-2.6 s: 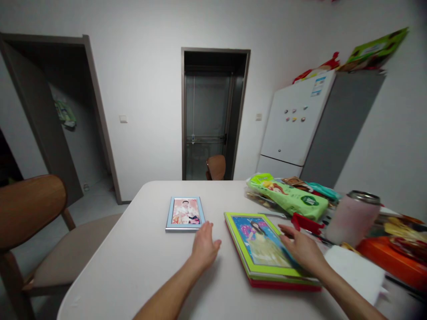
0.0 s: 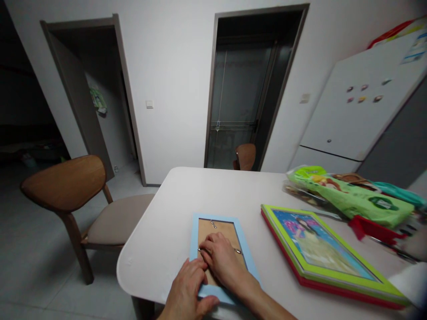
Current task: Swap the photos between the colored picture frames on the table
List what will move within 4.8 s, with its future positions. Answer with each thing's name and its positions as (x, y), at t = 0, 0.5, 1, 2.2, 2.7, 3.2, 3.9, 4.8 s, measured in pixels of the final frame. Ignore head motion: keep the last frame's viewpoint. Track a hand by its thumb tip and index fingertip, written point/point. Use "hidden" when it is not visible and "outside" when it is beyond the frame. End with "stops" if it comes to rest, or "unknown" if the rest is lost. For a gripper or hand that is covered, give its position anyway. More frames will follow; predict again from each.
light blue picture frame: (222, 256) (220, 257) (222, 258) (225, 264) (227, 257) (232, 258) (234, 260) (233, 263)
brown backing board with stand: (221, 252) (219, 254) (221, 256) (222, 248) (173, 250) (164, 250) stops
pink portrait photo with cream back: hidden hidden hidden hidden (226, 252) (229, 251) (194, 248) (194, 249)
left hand: (217, 300)/(212, 287) (213, 302)/(210, 285) (212, 302)/(210, 285) (207, 267)/(203, 249) (164, 243)/(165, 244) (197, 262)/(192, 235) (176, 263)/(175, 247) (204, 290)/(206, 253)
right hand: (204, 250)/(200, 251) (209, 243)/(205, 242) (238, 245)/(230, 247) (233, 257)/(226, 244) (248, 252)/(246, 235) (250, 248)/(251, 227) (255, 248)/(256, 235) (213, 245)/(212, 226)

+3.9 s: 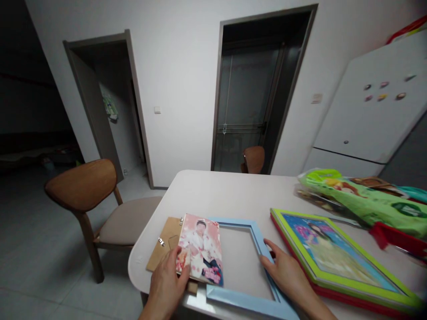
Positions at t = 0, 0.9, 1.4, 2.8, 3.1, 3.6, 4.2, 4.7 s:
brown backing board with stand: (171, 248) (171, 248) (171, 248) (173, 251) (209, 244) (238, 256) stops
pink portrait photo with cream back: (201, 249) (201, 250) (239, 255) (240, 261) (240, 261) hidden hidden hidden
left hand: (184, 262)/(183, 248) (212, 290)/(213, 254) (217, 255)/(209, 234) (166, 276)/(166, 253) (205, 279)/(201, 248) (234, 290)/(235, 280) (242, 312)/(233, 288) (241, 315)/(233, 289)
right hand: (264, 253)/(264, 239) (220, 247)/(219, 228) (251, 243)/(251, 230) (187, 270)/(182, 242) (234, 272)/(223, 252) (261, 279)/(251, 266) (259, 251)/(255, 255) (232, 227)/(230, 230)

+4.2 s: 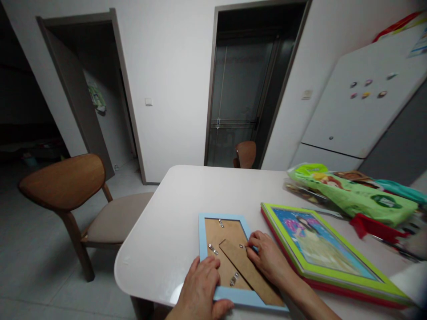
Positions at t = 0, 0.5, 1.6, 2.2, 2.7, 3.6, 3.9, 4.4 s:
light blue picture frame: (231, 255) (230, 257) (229, 257) (228, 257) (230, 259) (320, 233) (355, 224) (354, 240)
brown backing board with stand: (230, 253) (229, 255) (228, 253) (228, 254) (229, 256) (298, 230) hidden hidden
pink portrait photo with cream back: hidden hidden hidden hidden hidden hidden (352, 224) (347, 238)
left hand: (232, 310)/(224, 286) (231, 313)/(223, 287) (231, 312)/(223, 286) (228, 313)/(222, 288) (228, 313)/(222, 287) (280, 280)/(260, 255) (328, 236)/(290, 208) (311, 250)/(290, 235)
right hand: (249, 246)/(245, 251) (223, 224)/(222, 226) (212, 250)/(209, 253) (242, 291)/(229, 294) (217, 218)/(220, 223) (273, 239)/(256, 240) (361, 230)/(344, 219) (383, 247)/(368, 247)

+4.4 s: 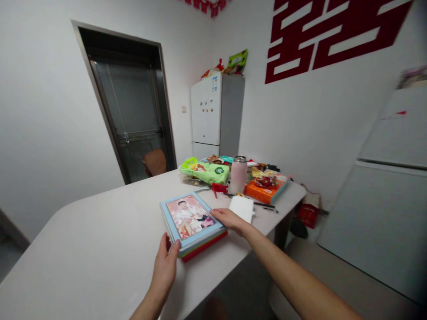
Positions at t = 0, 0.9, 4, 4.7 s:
lime green picture frame: (200, 242) (125, 238) (122, 222) (122, 222)
red picture frame: (203, 247) (123, 243) stops
light blue picture frame: (191, 217) (118, 217) (143, 292) (133, 298)
brown backing board with stand: hidden hidden (141, 290) (120, 301)
pink portrait photo with cream back: (191, 216) (118, 216) hidden hidden
left hand: (178, 239)/(171, 232) (97, 237)/(96, 236) unknown
right hand: (209, 209)/(207, 212) (140, 209)/(142, 206) (158, 264)/(155, 263) (106, 315)/outside

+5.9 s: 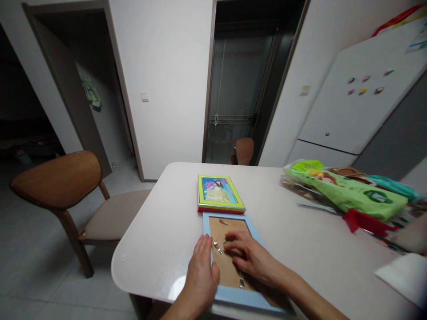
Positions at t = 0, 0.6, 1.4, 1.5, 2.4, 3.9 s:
light blue picture frame: (236, 257) (233, 251) (235, 253) (235, 252) (246, 265) (243, 255)
brown backing board with stand: (235, 254) (234, 251) (180, 251) (175, 250) stops
pink portrait photo with cream back: hidden hidden (234, 251) (234, 250) (244, 255) (205, 242)
left hand: (210, 265)/(210, 239) (210, 262)/(209, 236) (168, 242)/(170, 237) (163, 241)/(164, 235) (281, 309)/(272, 257) (203, 266)/(216, 248)
right hand: (237, 256)/(224, 248) (241, 263)/(234, 246) (254, 245)/(255, 232) (258, 247)/(258, 232) (263, 244)/(266, 225) (267, 230)/(257, 224)

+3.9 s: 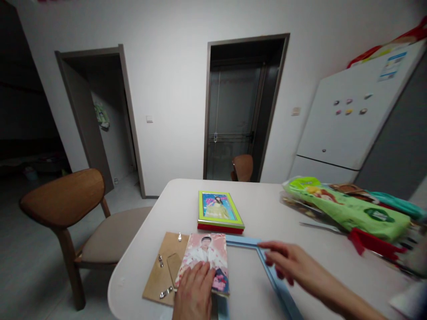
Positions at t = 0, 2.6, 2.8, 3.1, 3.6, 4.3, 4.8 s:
light blue picture frame: (244, 277) (244, 277) (244, 277) (244, 277) (243, 279) (236, 275) (233, 275)
brown backing board with stand: (170, 267) (177, 270) (177, 273) (171, 283) (243, 279) (235, 274) (233, 272)
pink portrait photo with cream back: (204, 262) (242, 278) (242, 278) (242, 278) hidden hidden hidden
left hand: (202, 290)/(215, 269) (171, 299)/(171, 268) outside/(170, 286) outside/(164, 300) outside/(247, 307) (226, 313)/(230, 309) outside/(229, 317)

